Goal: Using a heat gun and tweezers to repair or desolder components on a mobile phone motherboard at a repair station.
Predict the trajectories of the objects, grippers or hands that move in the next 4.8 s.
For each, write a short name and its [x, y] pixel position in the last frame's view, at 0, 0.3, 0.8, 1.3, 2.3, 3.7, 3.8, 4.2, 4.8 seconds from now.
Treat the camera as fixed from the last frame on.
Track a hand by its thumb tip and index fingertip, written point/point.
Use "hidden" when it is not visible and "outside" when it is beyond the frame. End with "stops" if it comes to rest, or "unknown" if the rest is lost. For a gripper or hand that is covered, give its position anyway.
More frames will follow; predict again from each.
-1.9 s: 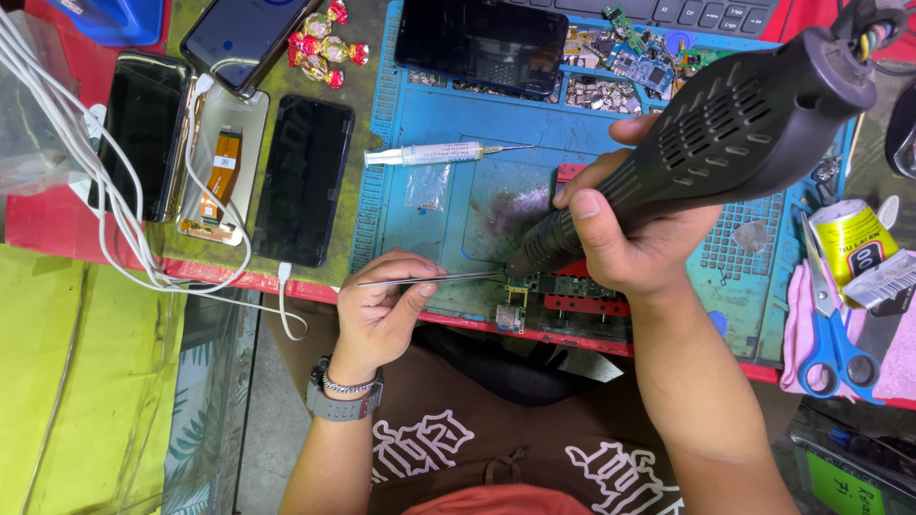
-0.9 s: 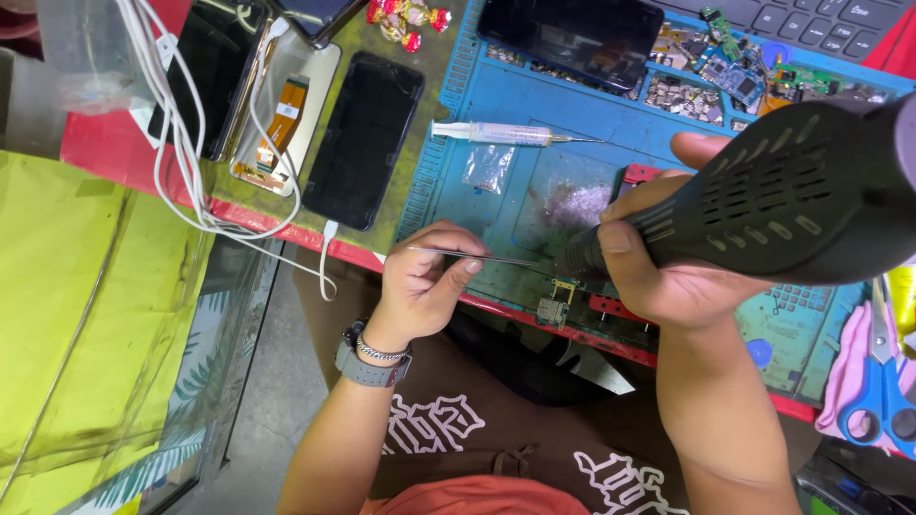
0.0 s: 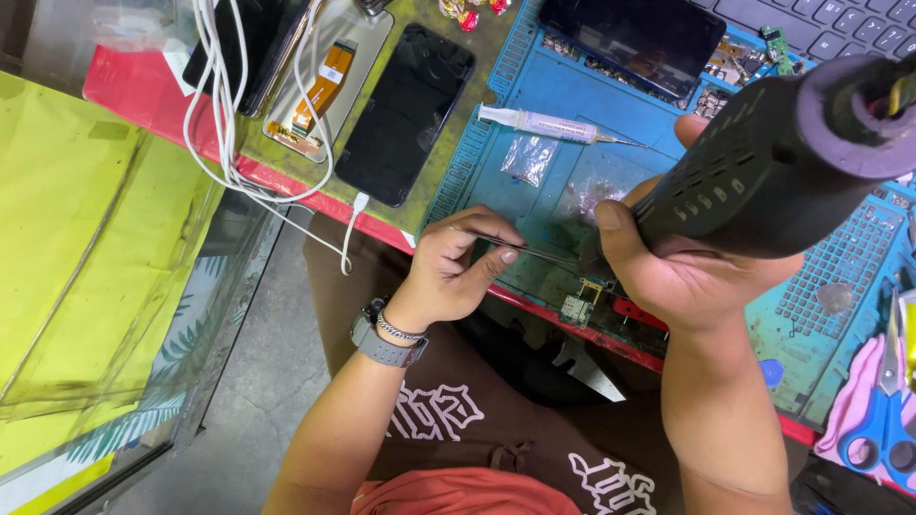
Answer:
black heat gun: [741, 175] [742, 175] [748, 175] [763, 175] [784, 185] [797, 201] [799, 200] [807, 199] [817, 208]
right hand: [614, 195]/[710, 147] [616, 193]/[672, 178] [617, 193]/[721, 145] [627, 191]/[712, 148] [647, 197]/[729, 160] [653, 204]/[797, 155] [654, 205]/[785, 151] [659, 203]/[801, 153] [664, 209]/[799, 166]

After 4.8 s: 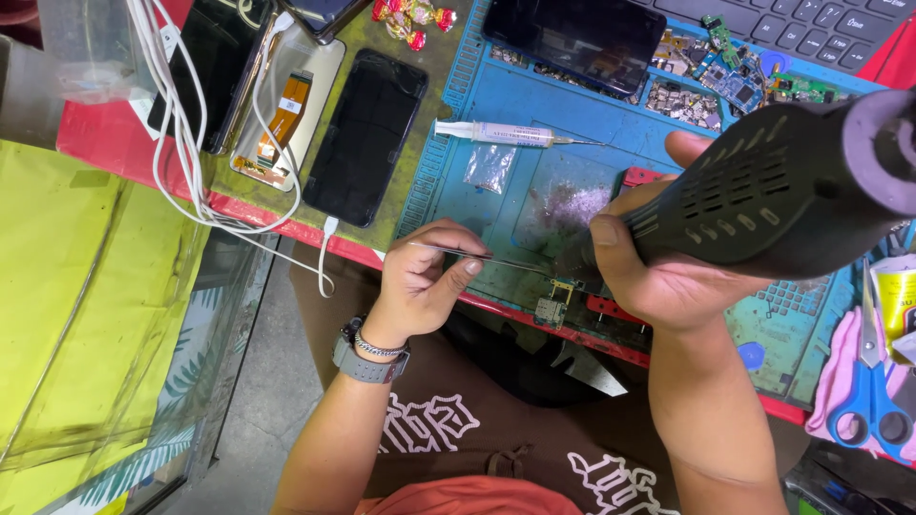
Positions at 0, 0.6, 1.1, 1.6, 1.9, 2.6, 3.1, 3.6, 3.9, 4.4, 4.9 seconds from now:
black heat gun: [744, 195] [740, 192] [749, 190] [749, 191] [753, 187] [758, 191] [763, 187] [767, 185] stops
right hand: [607, 208]/[721, 156] [606, 207]/[723, 158] [616, 201]/[737, 149] [614, 204]/[737, 159] [619, 202]/[742, 149] [626, 201]/[750, 161] [632, 199]/[761, 155] [637, 198]/[755, 156] [645, 194]/[768, 152] [648, 194]/[772, 146] [650, 195]/[775, 150]

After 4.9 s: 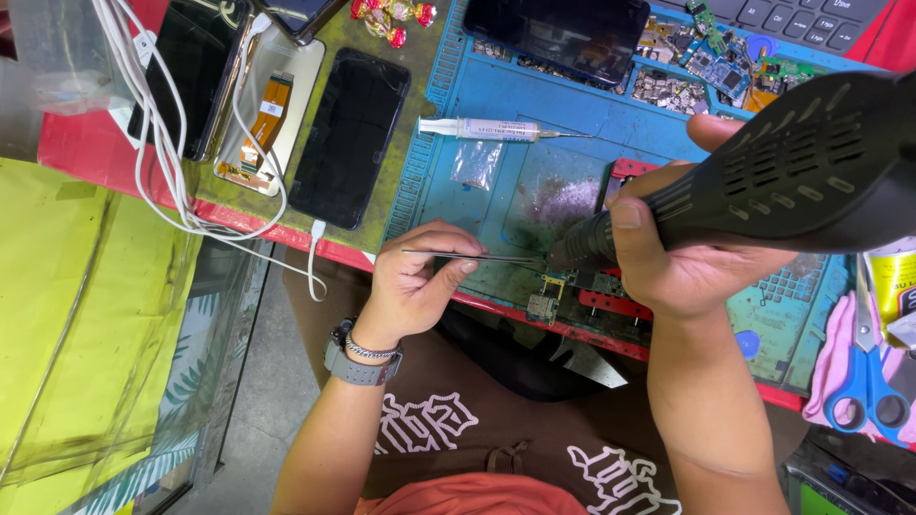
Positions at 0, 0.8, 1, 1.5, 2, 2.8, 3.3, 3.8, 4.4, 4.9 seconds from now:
black heat gun: [757, 173] [758, 168] [761, 168] [761, 166] [763, 163] [767, 160] [768, 159] [771, 157] [774, 152] [781, 152]
right hand: [635, 190]/[759, 140] [633, 185]/[712, 140] [639, 186]/[724, 139] [637, 186]/[714, 138] [634, 183]/[661, 171] [641, 185]/[671, 166] [639, 186]/[651, 189] [638, 184]/[641, 202] [642, 181]/[644, 198] [651, 181]/[647, 193]

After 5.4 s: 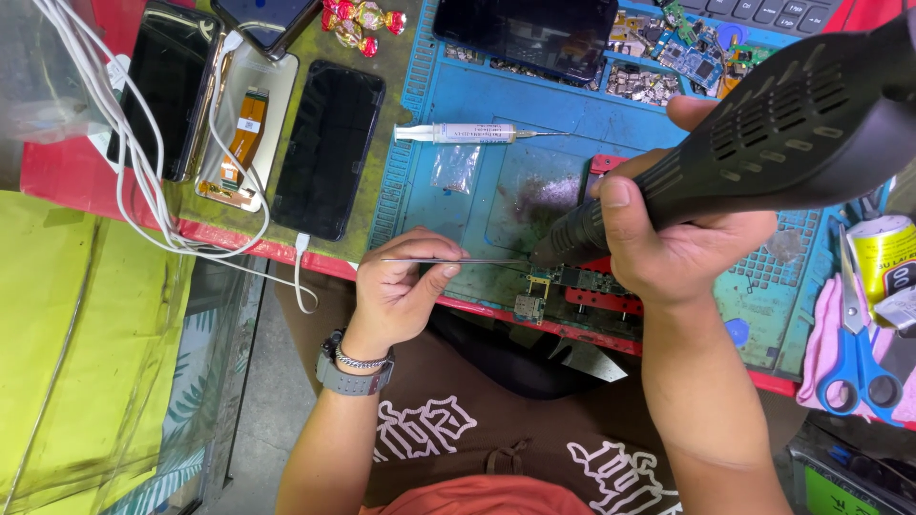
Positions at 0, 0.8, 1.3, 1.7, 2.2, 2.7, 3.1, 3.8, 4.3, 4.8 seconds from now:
black heat gun: [744, 142] [744, 143] [746, 142] [742, 141] [739, 142] [742, 142] [744, 142] [744, 147] [754, 170] [749, 182]
right hand: [615, 175]/[616, 189] [620, 178]/[617, 186] [618, 178]/[618, 189] [618, 177]/[620, 188] [618, 178]/[616, 194] [620, 180]/[618, 188] [621, 179]/[619, 186] [621, 183]/[625, 181] [636, 189]/[684, 149] [640, 200]/[737, 136]

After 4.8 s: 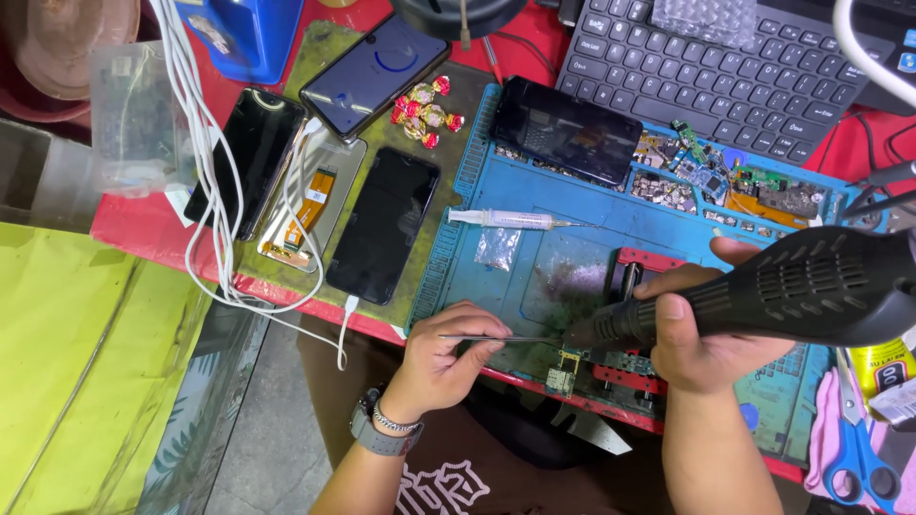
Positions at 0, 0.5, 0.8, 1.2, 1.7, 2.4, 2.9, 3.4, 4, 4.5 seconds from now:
black heat gun: [770, 296] [786, 304] [784, 310] [780, 316] [772, 320] [769, 315] [772, 314] [778, 278] [783, 306] [748, 289]
metal tweezers: [499, 338] [499, 338] [498, 337] [496, 336] [496, 332] [495, 331] [496, 331] [434, 256] [408, 183] [389, 129]
left hand: [498, 342]/[506, 332] [498, 341]/[505, 332] [498, 340]/[505, 332] [498, 337]/[504, 330] [496, 334]/[502, 326] [498, 332]/[501, 326] [496, 334]/[502, 328] [425, 237]/[471, 247] [412, 43]/[406, 86] [377, 32]/[397, 83]
right hand: [677, 300]/[757, 257] [688, 304]/[779, 264] [685, 305]/[781, 266] [684, 310]/[780, 279] [679, 311]/[745, 284] [678, 309]/[733, 267] [682, 309]/[750, 280] [694, 279]/[770, 240] [691, 302]/[748, 255] [666, 292]/[713, 246]

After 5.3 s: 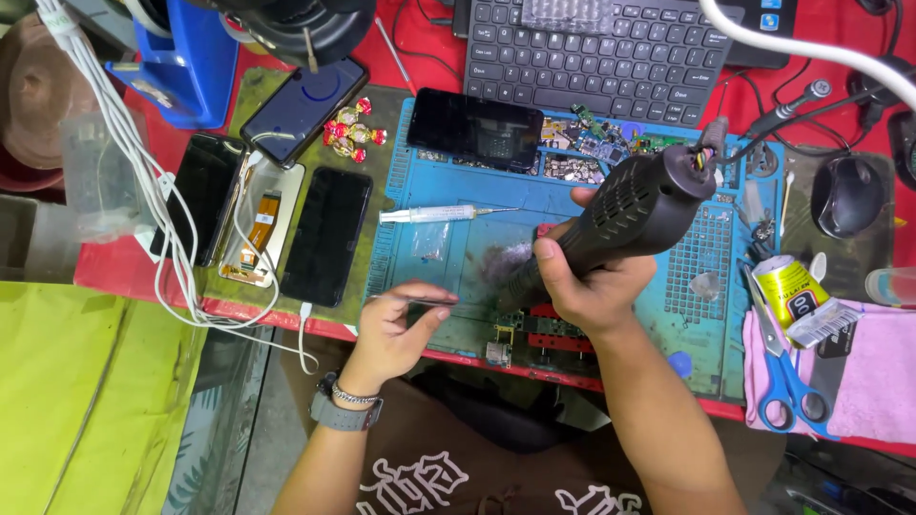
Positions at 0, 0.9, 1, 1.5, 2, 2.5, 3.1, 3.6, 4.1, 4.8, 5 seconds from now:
black heat gun: [618, 220] [621, 213] [624, 213] [625, 214] [628, 217] [629, 215] [635, 213] [638, 216] [634, 222] [663, 192] [666, 187]
metal tweezers: [437, 303] [434, 310] [435, 310] [431, 311] [432, 312] [431, 312] [429, 312] [431, 313] [429, 313] [417, 296] [414, 292]
left hand: [449, 308]/[448, 297] [452, 316]/[445, 308] [453, 317]/[445, 309] [452, 317]/[445, 311] [454, 315]/[446, 313] [452, 314]/[447, 314] [452, 316]/[444, 314] [453, 316]/[447, 313] [451, 314]/[445, 315] [383, 311]/[373, 314] [400, 315]/[404, 297]
right hand: [551, 243]/[560, 235] [551, 241]/[562, 229] [553, 239]/[564, 228] [555, 240]/[569, 224] [557, 240]/[574, 221] [560, 236]/[577, 215] [563, 234]/[583, 209] [564, 235]/[587, 207] [566, 238]/[590, 206] [579, 218]/[609, 179] [582, 212]/[615, 172]

